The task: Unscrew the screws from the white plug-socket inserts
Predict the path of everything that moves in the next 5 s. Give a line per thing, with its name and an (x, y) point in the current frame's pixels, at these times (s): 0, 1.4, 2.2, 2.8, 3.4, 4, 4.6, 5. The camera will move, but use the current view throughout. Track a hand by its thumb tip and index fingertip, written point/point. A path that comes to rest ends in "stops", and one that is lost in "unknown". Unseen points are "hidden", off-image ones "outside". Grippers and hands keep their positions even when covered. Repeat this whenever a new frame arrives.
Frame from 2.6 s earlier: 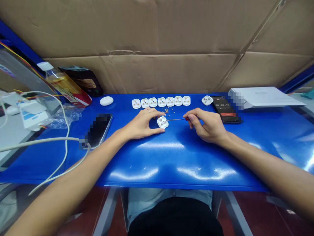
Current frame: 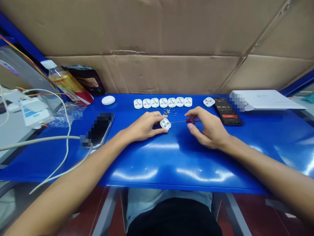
red-handled screwdriver: (187, 121) (187, 122) (187, 122) (187, 121) (188, 119) (187, 114) (188, 118) (185, 124)
left hand: (168, 132)/(170, 121) (168, 132)/(170, 120) (168, 131)/(169, 123) (168, 132)/(169, 122) (167, 132)/(170, 118) (169, 122)/(174, 116) (168, 133)/(170, 115) (168, 131)/(169, 119)
right hand: (189, 124)/(184, 118) (190, 125)/(185, 120) (189, 125)/(184, 122) (188, 126)/(185, 120) (190, 122)/(187, 119) (189, 115)/(184, 113) (192, 117)/(188, 118) (187, 124)/(183, 125)

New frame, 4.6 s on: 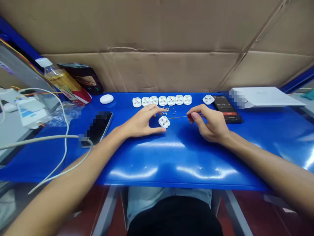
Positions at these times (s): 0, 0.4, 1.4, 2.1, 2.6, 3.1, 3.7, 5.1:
left hand: (168, 131)/(170, 113) (167, 129)/(169, 117) (168, 128)/(170, 118) (168, 128)/(167, 121) (169, 130)/(168, 123) (169, 130)/(170, 122) (169, 130)/(170, 121) (168, 129)/(170, 120)
right hand: (192, 115)/(188, 116) (187, 122)/(183, 123) (189, 113)/(186, 116) (186, 119)/(181, 117) (187, 124)/(184, 118) (188, 124)/(185, 118) (190, 124)/(185, 120) (187, 121)/(185, 120)

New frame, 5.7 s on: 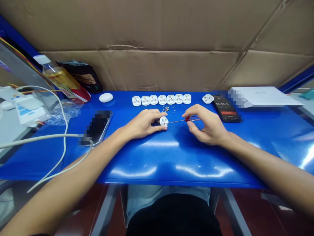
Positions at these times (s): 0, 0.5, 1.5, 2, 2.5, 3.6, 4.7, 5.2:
red-handled screwdriver: (185, 119) (186, 116) (189, 106) (215, 84) (209, 90) (225, 83) (182, 121) (182, 122)
white plug-socket insert: (164, 121) (164, 121) (165, 122) (187, 103) (197, 98) stops
white plug-socket insert: (208, 98) (208, 98) (208, 98) (208, 98) (208, 98) hidden (163, 127) (163, 126)
left hand: (168, 128)/(169, 120) (168, 128)/(169, 117) (168, 119)/(163, 114) (188, 101)/(185, 102) (199, 95)/(195, 97) unknown
right hand: (187, 123)/(183, 119) (189, 116)/(186, 115) (193, 108)/(189, 106) (223, 82)/(218, 84) (216, 86)/(212, 89) (239, 83)/(233, 84) (182, 124)/(180, 120) (182, 125)/(180, 121)

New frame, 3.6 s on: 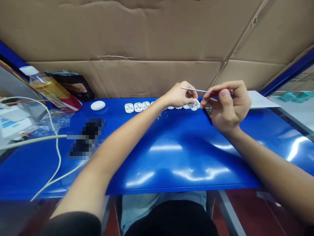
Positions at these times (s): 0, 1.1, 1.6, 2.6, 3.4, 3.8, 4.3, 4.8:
red-handled screwdriver: (207, 92) (173, 127) (173, 128) (173, 131) (174, 126) (174, 127) (174, 125) (174, 124)
right hand: (218, 92)/(214, 93) (173, 131)/(171, 127) (173, 132)/(171, 128) (175, 129)/(173, 132) (176, 124)/(175, 127) (173, 127)/(176, 129) (174, 128)/(175, 127) (175, 127)/(177, 125)

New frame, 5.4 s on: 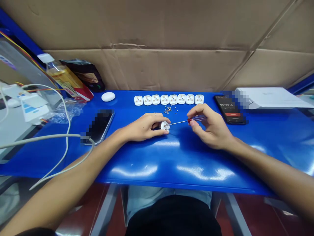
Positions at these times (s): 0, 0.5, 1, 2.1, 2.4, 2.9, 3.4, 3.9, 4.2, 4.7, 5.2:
red-handled screwdriver: (187, 121) (188, 119) (187, 120) (187, 122) (189, 119) (189, 110) (190, 107) (189, 121) stops
left hand: (170, 133)/(172, 125) (171, 134)/(172, 125) (170, 133)/(172, 125) (170, 133)/(172, 124) (170, 132)/(172, 124) (168, 123)/(172, 117) (169, 118)/(175, 110) (169, 137)/(170, 119) (169, 135)/(171, 123) (170, 135)/(173, 126) (168, 133)/(172, 123)
right hand: (189, 122)/(189, 117) (190, 120)/(189, 115) (190, 119)/(189, 119) (189, 121)/(187, 121) (193, 119)/(190, 118) (192, 112)/(188, 110) (195, 110)/(191, 108) (194, 118)/(190, 121) (192, 118)/(188, 120) (188, 118)/(188, 122) (189, 123)/(185, 121)

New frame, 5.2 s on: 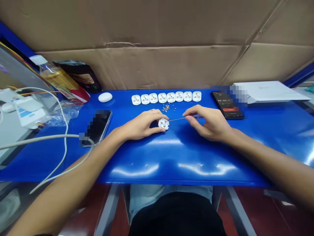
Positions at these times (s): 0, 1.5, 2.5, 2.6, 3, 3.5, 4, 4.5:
red-handled screwdriver: (185, 117) (186, 118) (186, 117) (186, 117) (186, 117) (186, 117) (188, 109) (187, 108)
left hand: (166, 131)/(171, 121) (167, 130)/(171, 120) (167, 131)/(170, 122) (167, 131)/(171, 121) (167, 131)/(171, 121) (167, 131)/(171, 121) (167, 130)/(171, 116) (166, 115)/(173, 111)
right hand: (187, 120)/(183, 118) (190, 118)/(185, 116) (189, 119)/(184, 115) (189, 117)/(185, 115) (188, 118)/(185, 113) (188, 117)/(185, 115) (189, 110)/(187, 109) (188, 110)/(186, 109)

